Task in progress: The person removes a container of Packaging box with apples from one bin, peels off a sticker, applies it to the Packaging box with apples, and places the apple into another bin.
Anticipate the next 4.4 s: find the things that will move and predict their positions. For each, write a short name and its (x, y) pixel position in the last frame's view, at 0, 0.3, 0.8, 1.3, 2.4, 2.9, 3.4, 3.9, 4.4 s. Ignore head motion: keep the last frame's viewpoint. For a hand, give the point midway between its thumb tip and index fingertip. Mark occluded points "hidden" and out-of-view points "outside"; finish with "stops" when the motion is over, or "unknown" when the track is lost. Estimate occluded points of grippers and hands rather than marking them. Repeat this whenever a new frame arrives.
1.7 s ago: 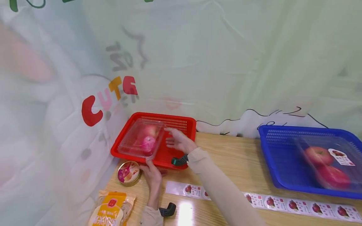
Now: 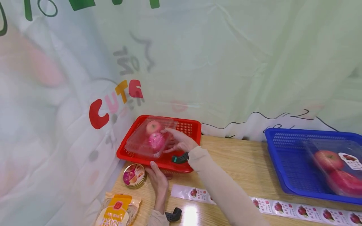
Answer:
clear plastic box with two apples: (151, 136) (153, 129) (171, 130) (193, 136) (233, 151) (239, 159) (238, 161) (233, 159) (232, 159)
right hand: (170, 130) (172, 126) (192, 128) (219, 136) (259, 159) (257, 165) (254, 167) (255, 172) (254, 174)

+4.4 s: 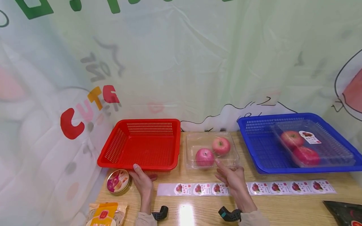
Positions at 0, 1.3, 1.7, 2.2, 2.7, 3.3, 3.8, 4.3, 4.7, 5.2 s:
long strip of fruit labels: (249, 188) (249, 188) (249, 188) (249, 188) (247, 189) (247, 188) (241, 188) stops
left hand: (142, 163) (142, 163) (146, 170) (168, 181) (178, 182) (184, 191) (177, 180) (182, 182) stops
right hand: (232, 161) (206, 185) (193, 188) (192, 189) (191, 189) (192, 189) (187, 184) stops

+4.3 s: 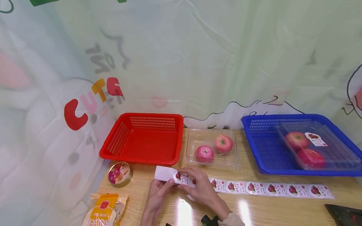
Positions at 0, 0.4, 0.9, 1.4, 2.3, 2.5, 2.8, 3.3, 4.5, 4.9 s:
white fruit sticker: (181, 178) (181, 177) (181, 179) (181, 180) (183, 173) (186, 173) (186, 171) (187, 170) (188, 164) (194, 159)
left hand: (183, 177) (183, 177) (185, 178) (184, 178) (183, 177) (182, 177) (180, 180) (178, 176) (191, 169) (195, 165)
right hand: (187, 178) (185, 179) (185, 179) (188, 179) (195, 175) (196, 173) (199, 170) (197, 170) (204, 163) (213, 159)

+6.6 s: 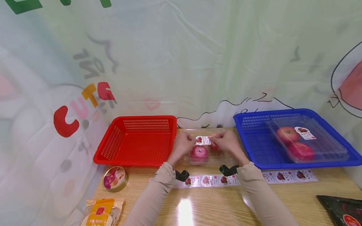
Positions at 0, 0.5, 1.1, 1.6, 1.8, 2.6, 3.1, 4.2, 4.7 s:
left hand: (201, 142) (202, 143) (202, 144) (203, 144) (203, 143) (183, 129) (188, 151) (203, 156) (204, 152)
right hand: (220, 140) (220, 142) (220, 141) (219, 140) (219, 140) (176, 194) (236, 154) (317, 173) (309, 166)

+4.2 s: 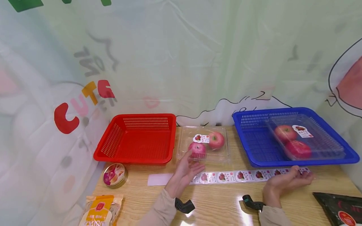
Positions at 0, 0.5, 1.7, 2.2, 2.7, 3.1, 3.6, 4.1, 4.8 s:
clear plastic box with two apples: (203, 144) (203, 144) (203, 139) (213, 136) (220, 130) (234, 127) (250, 130) (257, 131) (270, 134)
white fruit sticker: (201, 139) (201, 138) (202, 132) (209, 129) (216, 121) (228, 118) (245, 118) (253, 121) (266, 122)
left hand: (202, 153) (203, 150) (200, 143) (208, 138) (214, 131) (222, 128) (237, 125) (245, 126) (256, 122)
right hand: (313, 171) (306, 164) stops

